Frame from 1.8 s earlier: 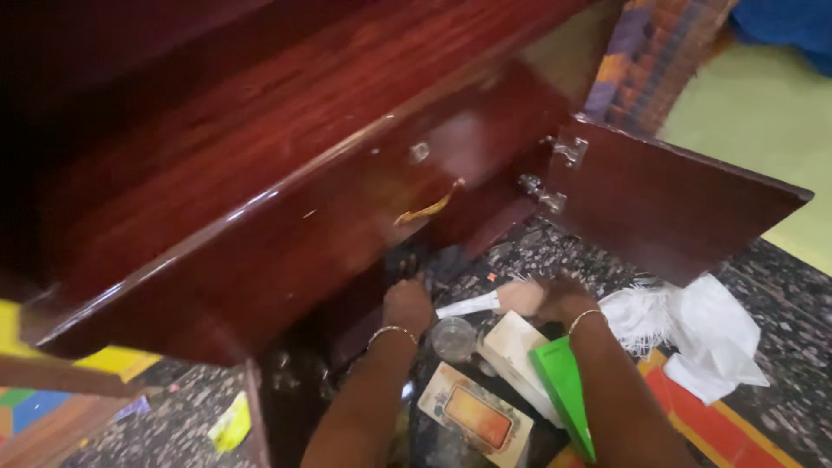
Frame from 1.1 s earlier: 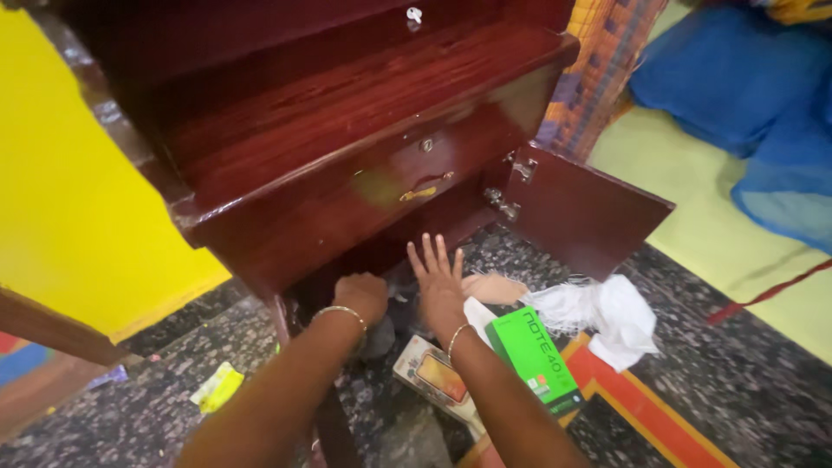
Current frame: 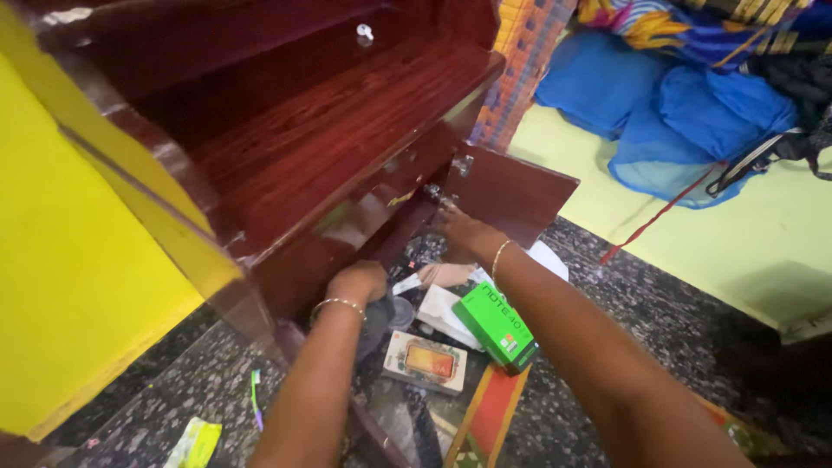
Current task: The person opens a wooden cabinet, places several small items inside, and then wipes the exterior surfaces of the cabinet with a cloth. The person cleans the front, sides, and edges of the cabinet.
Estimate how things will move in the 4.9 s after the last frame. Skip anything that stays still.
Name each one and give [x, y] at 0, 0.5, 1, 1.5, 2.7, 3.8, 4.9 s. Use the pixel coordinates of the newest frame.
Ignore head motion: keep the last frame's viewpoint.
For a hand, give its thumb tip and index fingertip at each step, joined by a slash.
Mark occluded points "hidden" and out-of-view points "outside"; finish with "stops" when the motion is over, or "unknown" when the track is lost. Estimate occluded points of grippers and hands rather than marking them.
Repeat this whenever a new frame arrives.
dark grey cloth: [370, 325] [365, 330] [398, 347] [402, 397] [398, 387] [397, 385] [395, 392]
green phone box: [495, 326] [489, 316] [507, 304] [391, 274] [337, 298] [357, 300] [357, 300]
white box: [445, 313] [445, 313] [445, 313] [445, 313] [445, 313] [490, 305] [321, 311]
left hand: [373, 283]/[376, 280] [367, 301]/[373, 295] [398, 321]/[394, 316] [386, 367]/[382, 364] [385, 356]/[377, 346] [394, 332]/[382, 334] [382, 353]/[375, 351]
right hand: [444, 263]/[426, 230] [489, 331]/[489, 264] [513, 325]/[504, 260] [395, 301]/[390, 240] [348, 334]/[330, 289] [491, 321]/[483, 276] [313, 317]/[315, 293]

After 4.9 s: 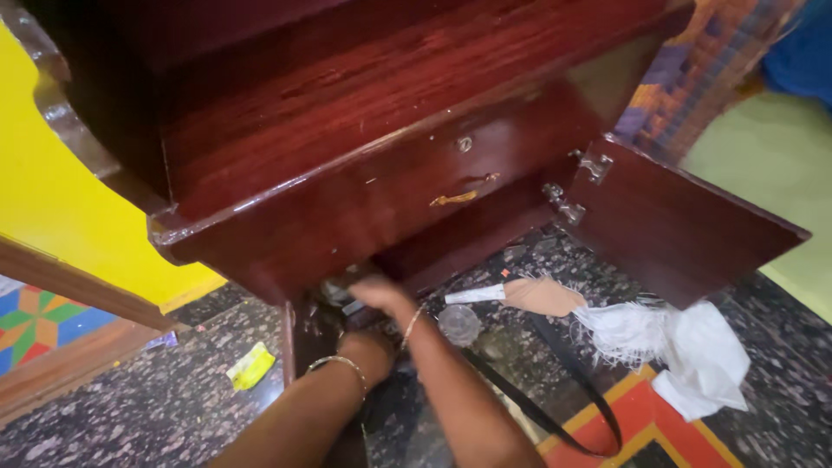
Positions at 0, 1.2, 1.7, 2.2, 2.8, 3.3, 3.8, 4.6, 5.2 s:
cream box with orange phone picture: [517, 413] [449, 344] [383, 262] stops
small round clear container: [459, 324] [459, 324] [459, 324] [459, 324] [451, 328] [391, 257] hidden hidden hidden
white tube: [474, 295] [474, 295] [474, 295] [474, 295] [474, 295] [474, 295] [474, 295] [450, 264] [423, 228]
right hand: [334, 289]/[352, 262] [443, 368]/[446, 299] [375, 286]/[393, 231] [409, 283]/[416, 242] [453, 358]/[446, 307] [389, 258]/[393, 239] [463, 272]/[465, 276] [458, 264]/[459, 260] [497, 335]/[497, 328]

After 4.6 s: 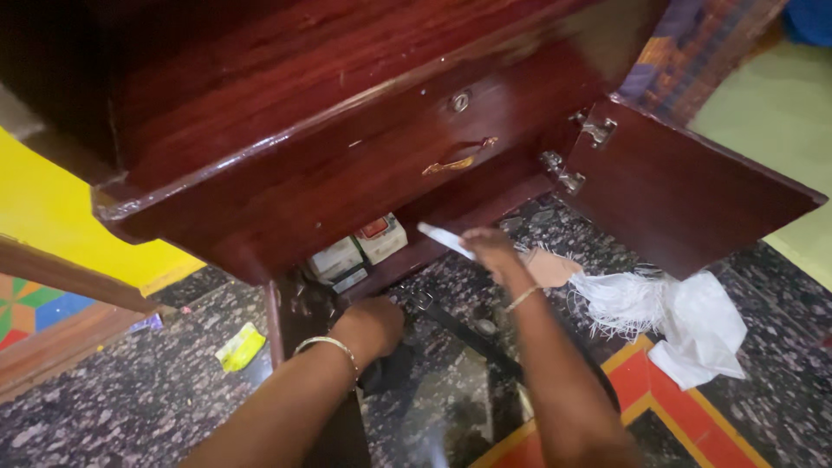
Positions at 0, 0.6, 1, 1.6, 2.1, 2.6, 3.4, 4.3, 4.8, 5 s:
dark grey cloth: [383, 371] [390, 368] [390, 371] [386, 372] [389, 367] [393, 368] [399, 365] stops
white tube: [449, 241] [419, 202] [419, 202] [419, 202] [419, 202] [419, 202] [419, 202] hidden hidden hidden
tan paper piece: [551, 268] [551, 268] [551, 268] [551, 268] [519, 269] [543, 283] [456, 273] [425, 188] stops
small blue item: hidden hidden [475, 284] [431, 254] [388, 224] [388, 224] [388, 224] hidden hidden hidden
small dark metal tool: hidden hidden hidden hidden hidden hidden hidden [525, 235] [536, 209] [514, 197]
right hand: [458, 240]/[458, 235] [497, 313]/[498, 306] [461, 304]/[470, 297] [390, 235]/[376, 207] [533, 273]/[526, 239] [520, 266]/[519, 256] [452, 257]/[447, 255] [517, 235]/[528, 222] [519, 232]/[536, 223] [513, 218]/[530, 214]

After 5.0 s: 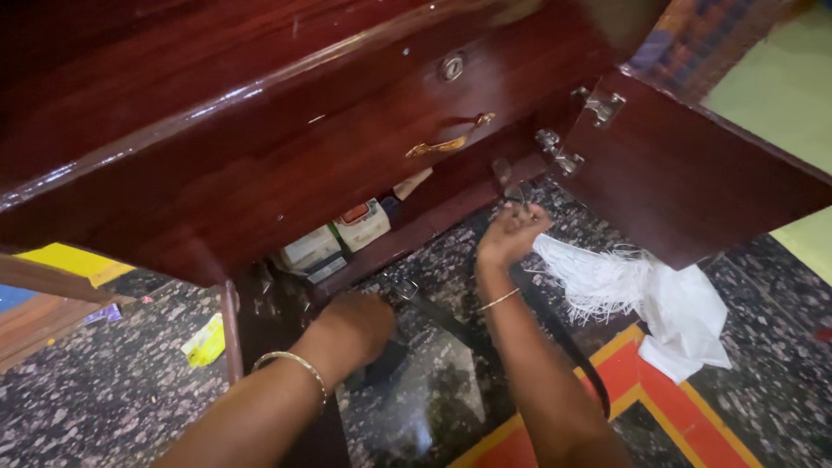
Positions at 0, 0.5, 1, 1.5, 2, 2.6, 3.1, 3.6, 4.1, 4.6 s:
dark grey cloth: [381, 364] [380, 364] [379, 365] [380, 363] [380, 363] [369, 351] [372, 360] [426, 320] [415, 345] [386, 342]
frayed white sack piece: [650, 299] [650, 299] [650, 299] [650, 299] [650, 299] [634, 286] [662, 278] [540, 270] [524, 268] [535, 259]
left hand: [372, 336]/[373, 336] [374, 334]/[375, 336] [370, 330]/[371, 330] [372, 338]/[374, 332] [372, 332]/[375, 327] [364, 311]/[366, 310] [404, 325]/[385, 306] [440, 284]/[453, 254] [448, 297]/[460, 276] [439, 322]/[440, 269]
right hand: [507, 208]/[525, 205] [445, 191]/[433, 183] [398, 228]/[390, 204] [394, 195]/[391, 202] [393, 212]/[401, 196] [673, 311]/[689, 299] [733, 242]/[733, 227] [684, 303]/[667, 284] [552, 298]/[603, 198] [570, 231]/[554, 208]

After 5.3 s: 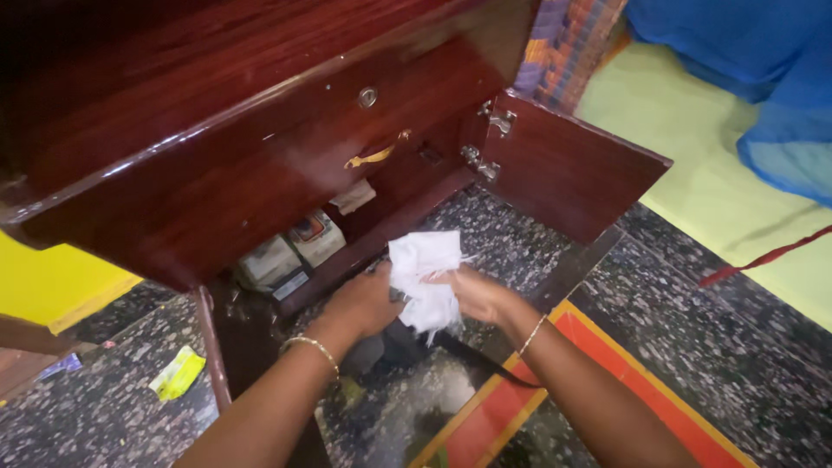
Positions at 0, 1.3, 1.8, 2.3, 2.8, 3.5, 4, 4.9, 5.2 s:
dark grey cloth: [383, 348] [374, 362] [369, 359] [352, 341] [349, 342] [402, 349] [391, 324] [355, 406] [368, 392]
frayed white sack piece: [426, 276] [391, 176] stops
black belt: [526, 383] [526, 383] [526, 383] [552, 355] [459, 273] [419, 242] [409, 266] [409, 202] hidden
left hand: [400, 310]/[387, 278] [371, 321]/[366, 316] [351, 310]/[349, 310] [326, 292]/[322, 288] [337, 291]/[333, 287] [427, 303]/[427, 289] [399, 278]/[400, 253] [375, 351]/[376, 347] [377, 352]/[376, 345]
right hand: [431, 281]/[419, 273] [459, 244]/[463, 238] [406, 217]/[403, 196] [390, 313]/[381, 285] [460, 289]/[475, 264] [421, 222]/[421, 233] [414, 292]/[392, 236] [405, 196]/[402, 199] [387, 164]/[377, 169]

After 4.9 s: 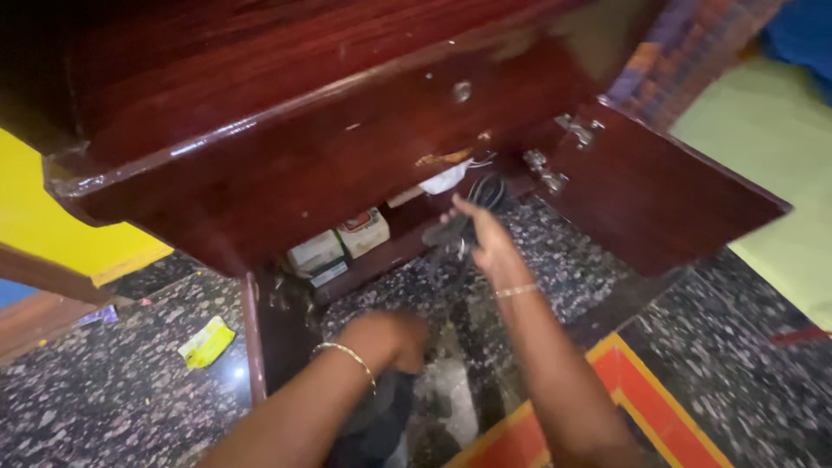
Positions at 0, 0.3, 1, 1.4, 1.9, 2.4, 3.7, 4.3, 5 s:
dark grey cloth: [377, 416] [391, 402] [418, 296] [456, 219] [289, 312] [307, 336] [481, 353] [570, 316] [717, 269]
wooden cabinet door with brass handle: [279, 361] [279, 361] [279, 361] [279, 361] [279, 361] outside [370, 274] [330, 313] [330, 313]
wooden cabinet door with metal hinges: [667, 189] [667, 189] [667, 189] [667, 189] [667, 189] [667, 189] [667, 189] [667, 189] [632, 221]
left hand: [406, 363]/[406, 356] [407, 362]/[406, 353] [432, 258]/[412, 239] [387, 296]/[388, 284] [223, 316]/[230, 308] [244, 336]/[248, 321] [386, 332]/[410, 276] [417, 231]/[453, 157] [433, 127]/[500, 23]
right hand: [460, 198]/[454, 200] [444, 159]/[432, 162] [443, 266]/[417, 258] [464, 220]/[478, 189] [290, 352]/[290, 315] [325, 372]/[329, 329] [481, 319]/[489, 314] [569, 286]/[588, 298] [727, 263]/[750, 237]

